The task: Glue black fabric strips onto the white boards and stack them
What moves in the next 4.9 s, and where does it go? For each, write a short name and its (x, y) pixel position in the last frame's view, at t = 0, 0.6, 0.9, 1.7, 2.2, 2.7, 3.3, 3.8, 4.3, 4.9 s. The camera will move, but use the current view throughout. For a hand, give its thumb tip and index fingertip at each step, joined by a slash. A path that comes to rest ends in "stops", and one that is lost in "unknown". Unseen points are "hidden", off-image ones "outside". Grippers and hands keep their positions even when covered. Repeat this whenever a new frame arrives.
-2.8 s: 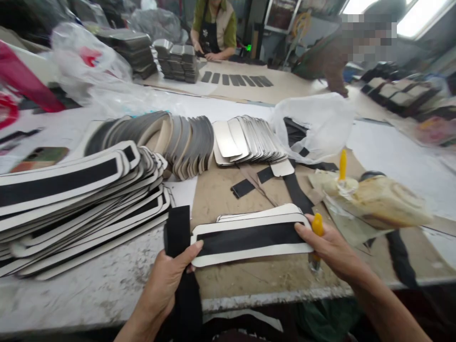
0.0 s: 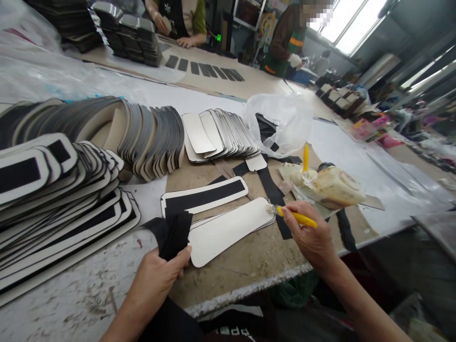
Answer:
yellow-handled glue brush: (292, 216) (247, 234) (282, 221) (291, 239) (228, 264) (215, 243) (206, 228) (204, 229) (253, 231) (274, 216)
bundle of black fabric strips: (171, 255) (166, 260) (167, 257) (144, 299) (175, 293) (152, 309) (153, 268) (153, 267) (158, 264) (161, 263)
black fabric strip: hidden hidden hidden hidden (201, 247) (214, 247) (225, 247) (226, 247) (220, 243) (222, 230)
left hand: (194, 244)/(184, 267) (188, 250)/(181, 269) (189, 248)/(180, 268) (162, 257)/(175, 266) (204, 274)/(212, 296) (181, 300)/(186, 296) (177, 243)/(170, 258) (176, 241)/(168, 259) (184, 239)/(175, 257) (186, 238)/(179, 253)
right hand: (287, 212)/(285, 214) (244, 227)/(244, 233) (278, 218)/(276, 220) (269, 230)/(261, 237) (203, 253)/(216, 262) unknown

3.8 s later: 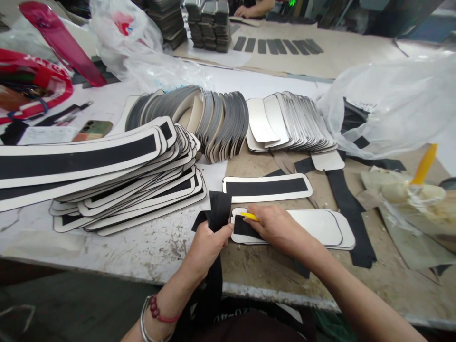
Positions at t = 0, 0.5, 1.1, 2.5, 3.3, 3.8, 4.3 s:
yellow-handled glue brush: (259, 219) (317, 240) (348, 232) (360, 230) (388, 267) (386, 272) (392, 285)
bundle of black fabric strips: (217, 237) (219, 236) (220, 236) (222, 238) (217, 248) (219, 249) (224, 260)
white rounded board: (287, 226) (287, 226) (287, 226) (287, 226) (290, 242) (291, 245) (299, 248)
black fabric strip: (281, 245) (273, 238) (274, 226) (278, 227) (283, 238) (285, 241) (292, 244)
left hand: (235, 223)/(228, 235) (241, 222)/(232, 235) (242, 222)/(234, 233) (243, 225)/(233, 237) (243, 237)/(227, 242) stops
right hand: (247, 218)/(250, 221) (285, 235)/(289, 238) (321, 221)/(322, 223) (330, 212)/(338, 220) (355, 241)/(355, 250) (354, 243)/(348, 246) (378, 248)/(353, 240)

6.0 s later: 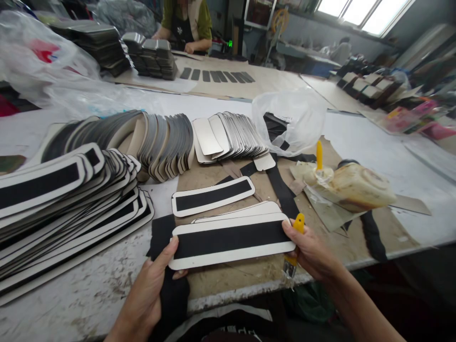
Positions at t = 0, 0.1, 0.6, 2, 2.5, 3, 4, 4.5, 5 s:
yellow-handled glue brush: (294, 249) (291, 249) (285, 240) (348, 158) (338, 169) (332, 198) (252, 232) (296, 230) (286, 253)
bundle of black fabric strips: (168, 270) (167, 268) (162, 270) hidden hidden (174, 261) (167, 268) (173, 255) (174, 253)
white rounded board: (232, 240) (226, 239) (223, 235) (210, 201) stops
black fabric strip: (232, 240) (226, 240) (223, 235) (210, 201) stops
right hand: (283, 223)/(286, 236) (276, 224)/(280, 237) (267, 221)/(276, 237) (344, 148)/(341, 155) (331, 168)/(332, 169) (354, 190)/(336, 193) (251, 227)/(249, 231) (294, 229)/(290, 226) (278, 251)/(270, 245)

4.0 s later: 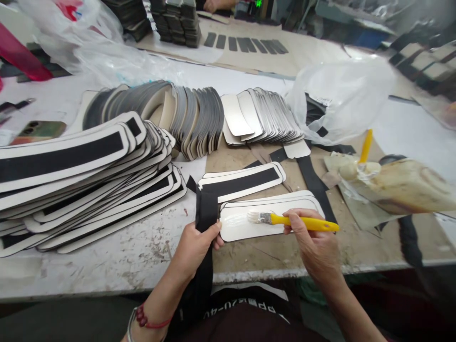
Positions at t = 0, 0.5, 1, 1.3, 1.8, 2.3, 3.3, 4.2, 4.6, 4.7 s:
yellow-handled glue brush: (292, 220) (345, 225) (334, 246) (307, 249) (334, 247) (270, 260) (353, 232) (246, 209) stops
bundle of black fabric strips: (204, 242) (208, 231) (209, 229) (211, 233) (193, 246) (219, 259) (194, 270) (203, 236) (205, 233) (207, 233)
black fabric strip: hidden hidden hidden hidden hidden hidden (330, 272) (262, 230) stops
left hand: (224, 222)/(222, 235) (227, 222)/(220, 239) (230, 223)/(222, 234) (231, 224)/(224, 235) (211, 224)/(217, 232) (241, 251)/(245, 269) (219, 268)/(218, 275) (223, 221)/(218, 227) (226, 219)/(219, 228) (228, 219)/(219, 229)
right hand: (292, 215)/(287, 218) (341, 223)/(337, 220) (322, 243)/(316, 236) (300, 251)/(296, 244) (316, 233)/(303, 245) (238, 246)/(246, 255) (318, 219)/(316, 227) (233, 214)/(241, 219) (233, 214)/(239, 219) (232, 214)/(237, 219)

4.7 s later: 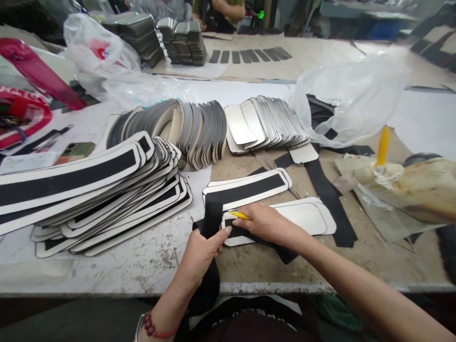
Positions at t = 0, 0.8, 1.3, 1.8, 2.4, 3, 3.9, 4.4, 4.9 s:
yellow-handled glue brush: (249, 219) (339, 229) (330, 223) (347, 220) (351, 226) (351, 245) (344, 261) (341, 253) (342, 249)
bundle of black fabric strips: (210, 241) (210, 245) (211, 238) (211, 232) (206, 245) (199, 256) (205, 262) (201, 256) (199, 257)
white rounded board: (275, 222) (275, 222) (275, 222) (275, 222) (270, 227) (270, 238) (271, 242) (266, 236) (267, 246)
black fabric strip: (264, 239) (265, 227) (262, 225) (264, 224) (268, 226) (270, 236) (268, 240) (264, 235) (267, 245)
left hand: (231, 227)/(222, 237) (229, 228)/(222, 240) (230, 227)/(222, 242) (231, 226)/(222, 239) (225, 230)/(216, 239) (218, 238)/(213, 243) (221, 240)/(216, 237) (215, 232)/(213, 236) (215, 237)/(211, 234)
right hand: (236, 222)/(242, 227) (304, 216)/(309, 219) (298, 213)/(306, 214) (321, 206)/(326, 213) (316, 212)/(333, 226) (320, 229)/(336, 244) (332, 231)/(336, 246) (323, 226)/(327, 245) (315, 228)/(316, 238)

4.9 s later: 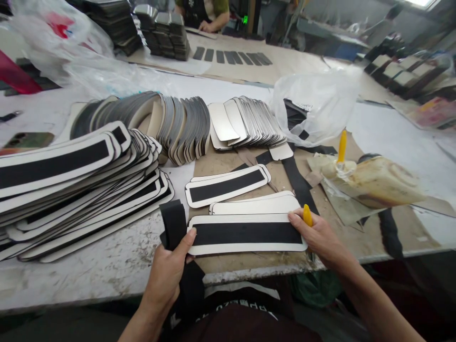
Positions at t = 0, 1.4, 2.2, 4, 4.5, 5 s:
yellow-handled glue brush: (309, 231) (313, 232) (312, 233) hidden (293, 211) (300, 207)
bundle of black fabric strips: (181, 251) (181, 251) (176, 248) (60, 285) (101, 260) (130, 241)
white rounded board: (247, 234) (249, 235) (248, 231) (194, 240) (113, 203) (30, 166)
black fabric strip: (247, 234) (250, 235) (248, 231) (194, 238) (113, 202) (30, 165)
left hand: (198, 229)/(194, 228) (202, 232)/(193, 230) (199, 228)/(190, 225) (88, 258)/(110, 254) unknown
right hand: (289, 215)/(290, 225) (291, 218)/(296, 230) (301, 213)/(298, 225) unknown

